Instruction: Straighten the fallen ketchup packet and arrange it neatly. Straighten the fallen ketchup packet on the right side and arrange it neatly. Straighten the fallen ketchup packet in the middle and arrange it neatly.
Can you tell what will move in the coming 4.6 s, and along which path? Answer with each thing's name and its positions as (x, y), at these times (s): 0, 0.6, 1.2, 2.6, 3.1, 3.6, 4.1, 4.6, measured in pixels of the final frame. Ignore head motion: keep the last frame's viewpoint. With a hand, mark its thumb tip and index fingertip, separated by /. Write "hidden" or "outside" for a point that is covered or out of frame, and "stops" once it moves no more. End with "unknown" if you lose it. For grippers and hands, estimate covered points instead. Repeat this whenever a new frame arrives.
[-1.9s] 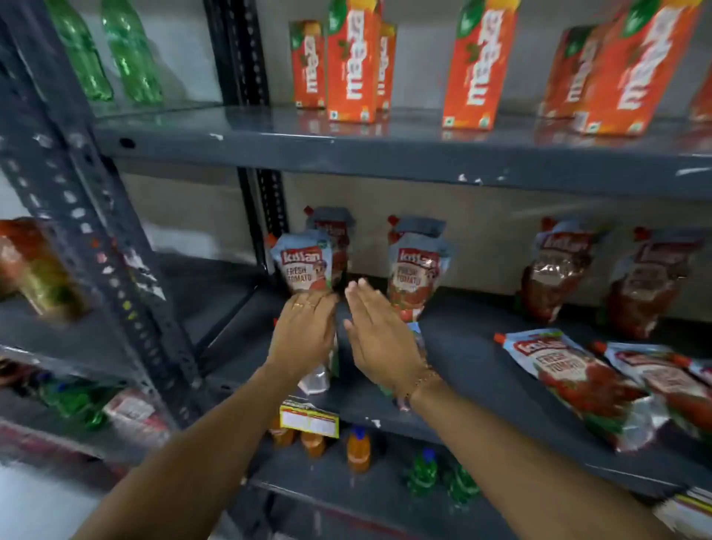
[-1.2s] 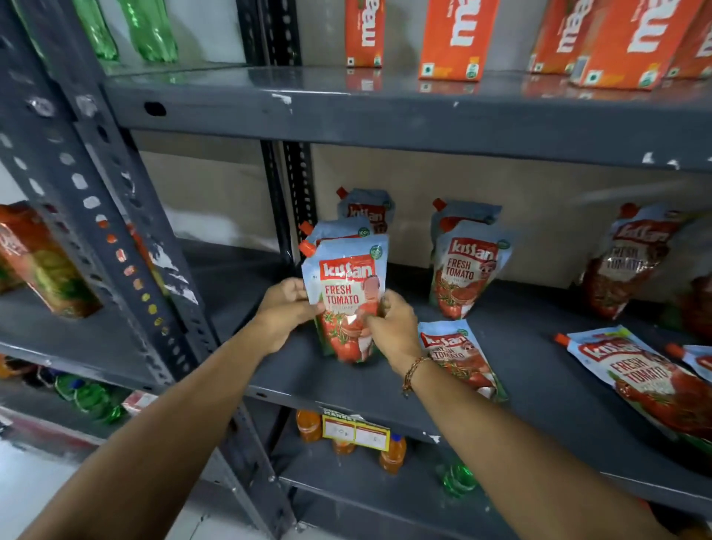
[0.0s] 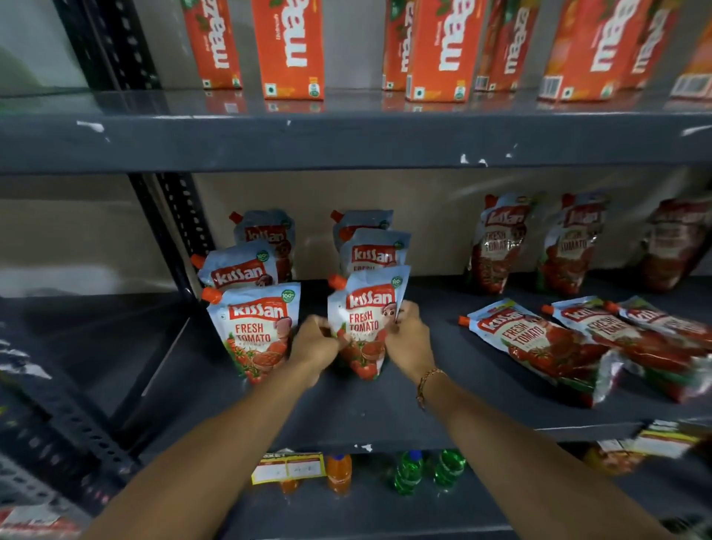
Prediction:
small Kissan ketchup pouch: (367, 321) (400, 324) (400, 324) (384, 309) (374, 313) stops
large Kissan ketchup pouch: (540, 347) (524, 353) (530, 355) (549, 347) (545, 350) (538, 295) stops
large Kissan ketchup pouch: (625, 342) (625, 342) (625, 342) (625, 342) (625, 342) (625, 342) (622, 348) (622, 362)
left hand: (350, 333)/(337, 332) (512, 344)/(522, 360) (476, 316)/(471, 336) (415, 366)/(400, 383) (525, 353)/(520, 349) (500, 306)/(485, 307) (618, 334)/(602, 337) (621, 360)/(591, 353)
right hand: (392, 318)/(392, 306) (546, 336)/(550, 331) (514, 317)/(510, 309) (440, 324)/(429, 301) (548, 325)/(549, 320) (568, 308)/(556, 308) (676, 324)/(662, 317) (654, 351)/(658, 354)

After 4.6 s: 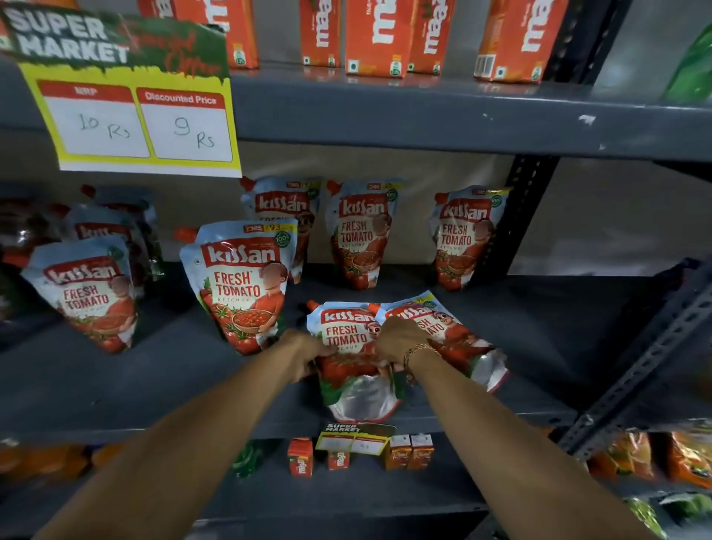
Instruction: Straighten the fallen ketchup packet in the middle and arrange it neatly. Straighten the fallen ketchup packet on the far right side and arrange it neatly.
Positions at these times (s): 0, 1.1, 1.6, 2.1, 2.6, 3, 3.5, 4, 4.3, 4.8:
large Kissan ketchup pouch: (353, 356) (352, 293) (352, 293) (352, 293) (352, 293) (352, 293) (352, 293) (352, 292) (355, 292) (392, 288)
large Kissan ketchup pouch: (447, 338) (435, 340) (446, 304) (458, 296) (489, 293) (504, 289) (521, 293) (507, 293) stops
left hand: (339, 354)/(331, 346) (389, 343)/(393, 340) (432, 315)/(424, 304) (433, 295)/(419, 277) (469, 254)/(471, 261) (482, 250)/(485, 251) (467, 263)/(473, 273) (337, 282)/(306, 295) (331, 262)/(321, 263) (366, 261)/(357, 272)
right hand: (374, 346)/(383, 349) (434, 315)/(450, 300) (488, 311)/(481, 311) (501, 271)/(484, 268) (539, 257)/(535, 255) (552, 255)/(553, 256) (562, 290)/(547, 301) (391, 264)/(375, 261) (395, 256)/(388, 250) (431, 248)/(425, 236)

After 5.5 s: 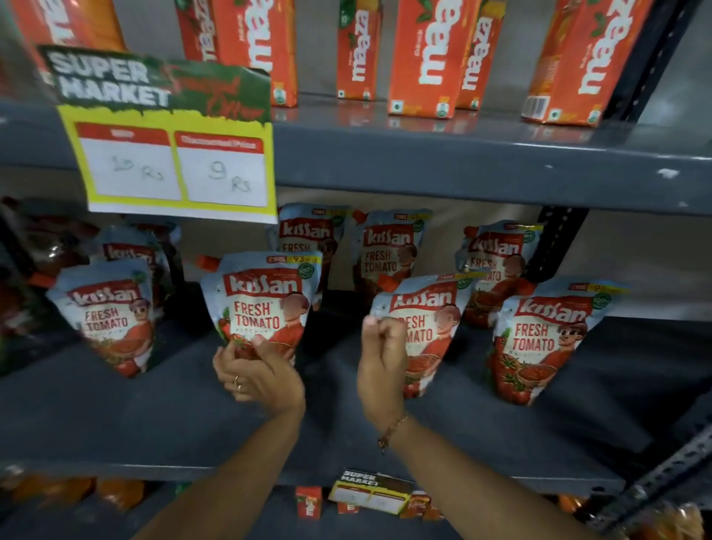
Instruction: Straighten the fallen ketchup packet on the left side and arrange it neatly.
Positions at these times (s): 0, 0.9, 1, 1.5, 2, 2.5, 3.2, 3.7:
large Kissan ketchup pouch: (261, 308) (296, 320) stops
left hand: (257, 336)/(239, 344) (273, 299)/(262, 304) (272, 299)/(261, 305) (174, 326)/(178, 321) (66, 300)/(93, 305) (59, 291)/(76, 301) outside outside
right hand: (369, 319)/(371, 336) (341, 288)/(329, 281) (343, 289)/(330, 284) (261, 326)/(256, 342) (145, 304)/(150, 309) (128, 316)/(124, 323) outside/(12, 331) outside

